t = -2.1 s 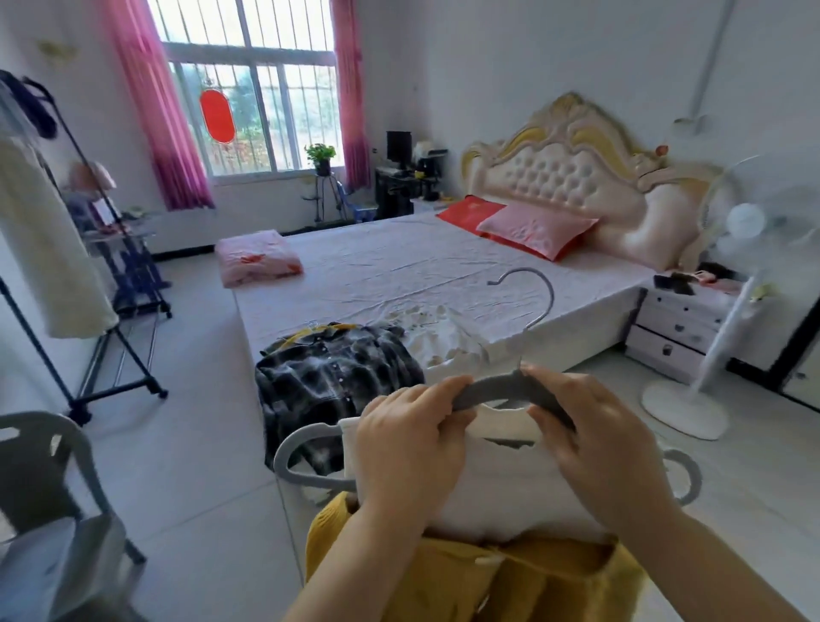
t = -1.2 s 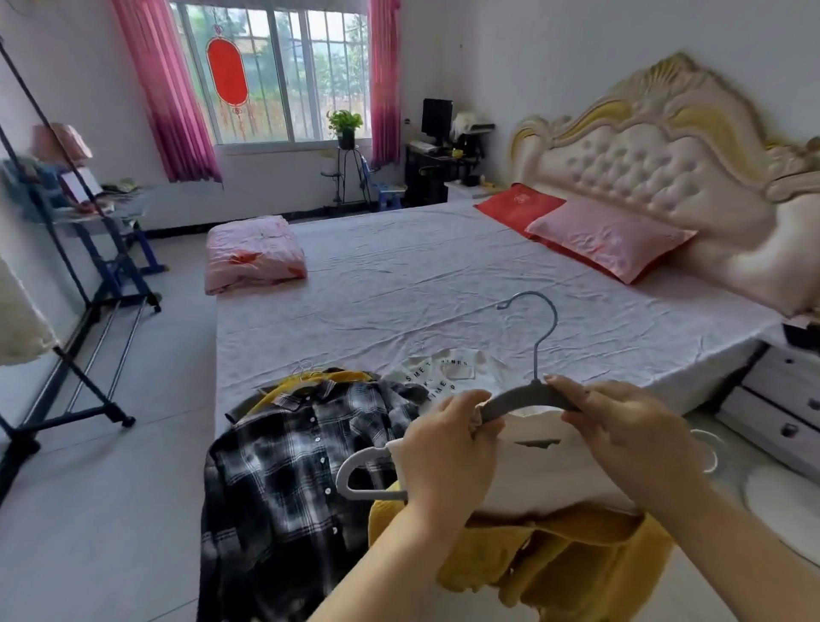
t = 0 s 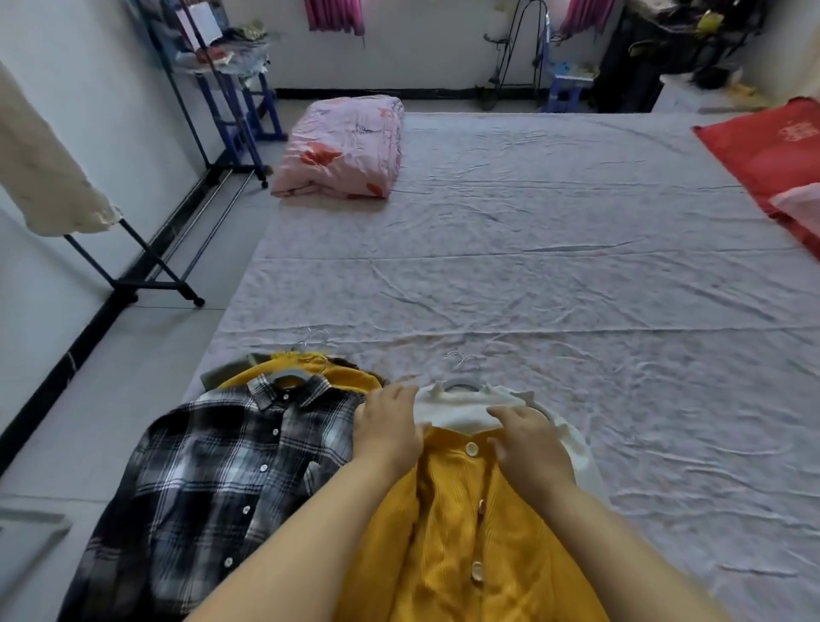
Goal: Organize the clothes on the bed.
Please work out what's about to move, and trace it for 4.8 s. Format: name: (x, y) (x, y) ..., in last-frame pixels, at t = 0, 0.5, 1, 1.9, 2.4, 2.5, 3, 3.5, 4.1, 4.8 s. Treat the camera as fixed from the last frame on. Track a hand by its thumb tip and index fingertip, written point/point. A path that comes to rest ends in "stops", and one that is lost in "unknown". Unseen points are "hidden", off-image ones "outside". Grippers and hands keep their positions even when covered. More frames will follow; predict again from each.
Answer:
left hand: (430, 411)/(417, 378) (217, 480)/(196, 450) unknown
right hand: (491, 429)/(486, 398) (289, 470)/(282, 421) outside unknown

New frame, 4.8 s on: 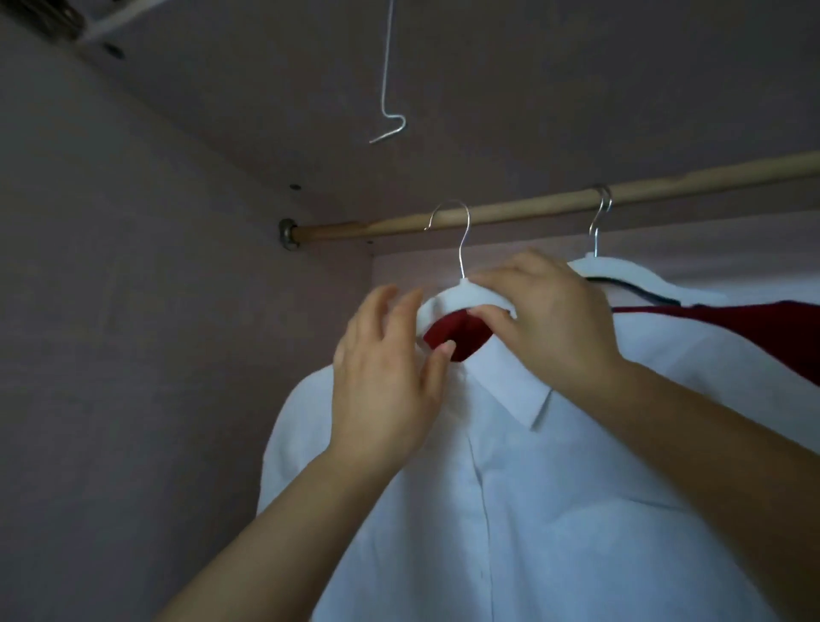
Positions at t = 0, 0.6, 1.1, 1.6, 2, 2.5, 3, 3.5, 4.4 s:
white collared shirt on hanger: (500, 500) outside hidden hidden hidden hidden hidden hidden hidden
left hand: (446, 335)/(419, 280) outside unknown
right hand: (475, 304)/(468, 274) outside unknown

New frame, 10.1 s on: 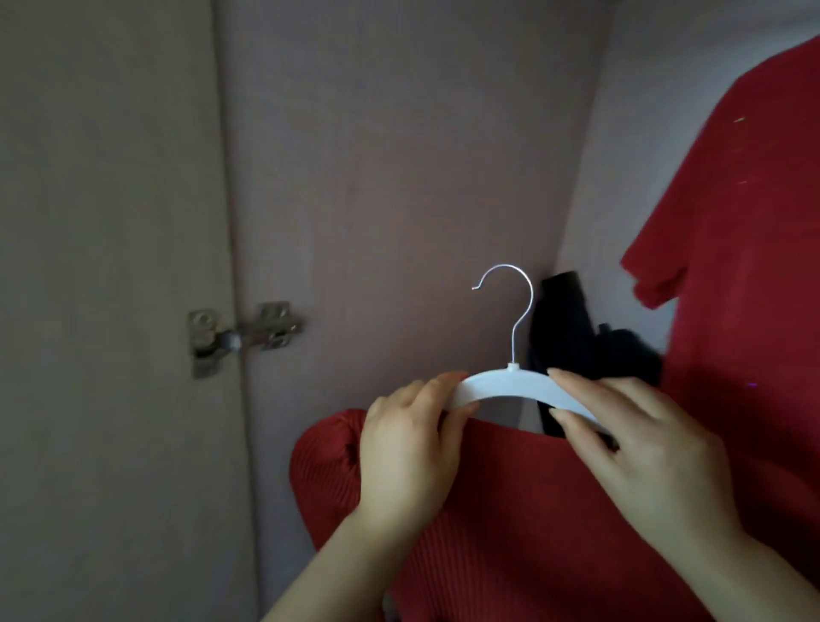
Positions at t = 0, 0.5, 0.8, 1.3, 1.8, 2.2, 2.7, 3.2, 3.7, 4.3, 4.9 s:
dark red ribbed sweater on hanger: (512, 526) outside outside hidden hidden hidden hidden hidden hidden hidden hidden
left hand: (473, 400)/(463, 380) outside outside unknown
right hand: (564, 407)/(555, 369) (216, 610)/(207, 565) outside unknown

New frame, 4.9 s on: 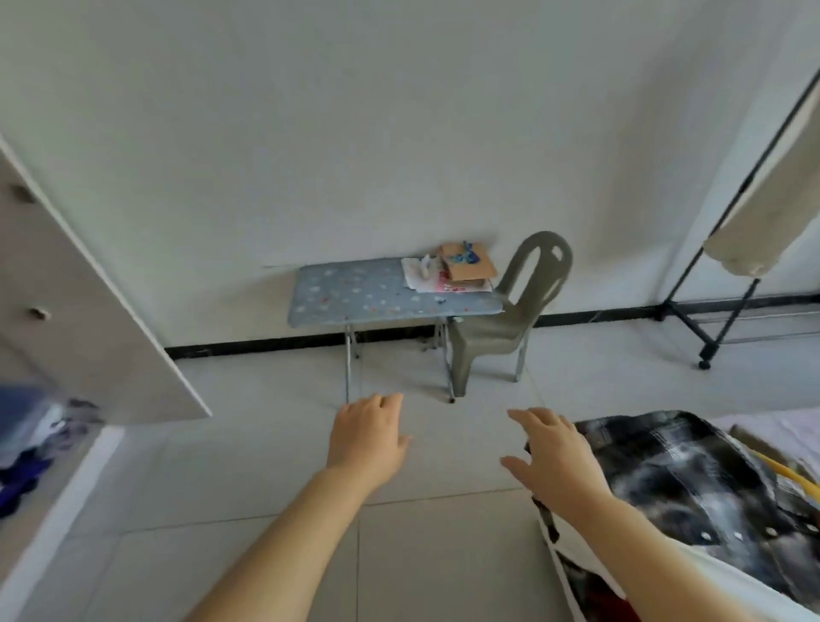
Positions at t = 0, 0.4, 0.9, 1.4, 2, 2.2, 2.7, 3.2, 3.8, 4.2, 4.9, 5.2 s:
left hand: (414, 422)/(402, 386) (199, 400)/(176, 380) outside outside outside outside outside outside unknown
right hand: (495, 448)/(504, 397) (271, 391)/(268, 344) (78, 328)/(56, 296) outside outside outside outside outside unknown

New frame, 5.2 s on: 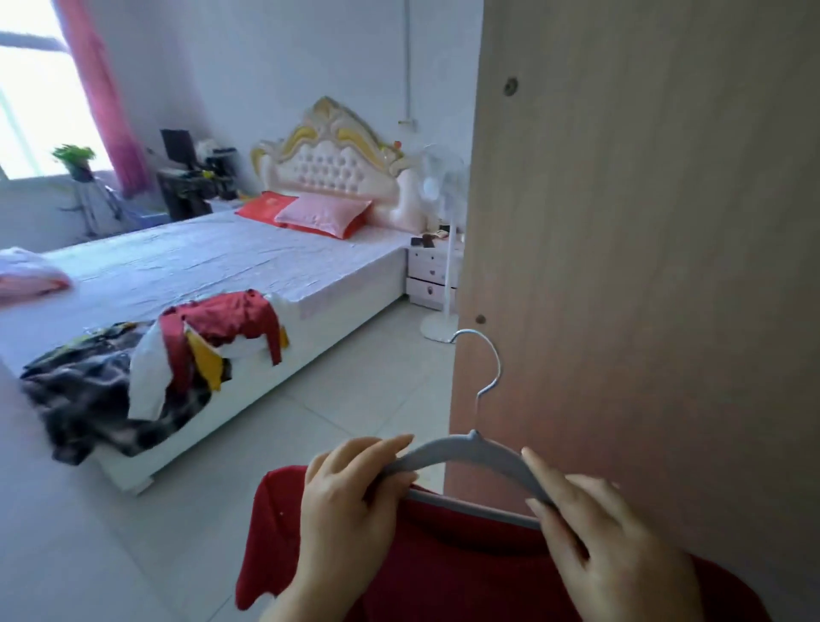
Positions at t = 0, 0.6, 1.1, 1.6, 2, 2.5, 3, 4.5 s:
red short-sleeved top on hanger: (468, 571) (242, 428) (238, 349) (273, 292) (280, 260) (296, 240) (299, 234) (278, 254)
left hand: (414, 467)/(415, 437) (184, 358)/(184, 340) (200, 302)/(199, 291) (245, 266)/(242, 253) (256, 237)/(256, 232) (276, 226)/(274, 222) (283, 229)/(281, 226) (252, 258)/(247, 259)
right hand: (561, 412)/(551, 369) (260, 360)/(259, 330) (253, 295)/(252, 279) (285, 261)/(277, 242) (291, 238)/(284, 222) (302, 223)/(296, 213) (304, 223)/(298, 216) (270, 253)/(262, 253)

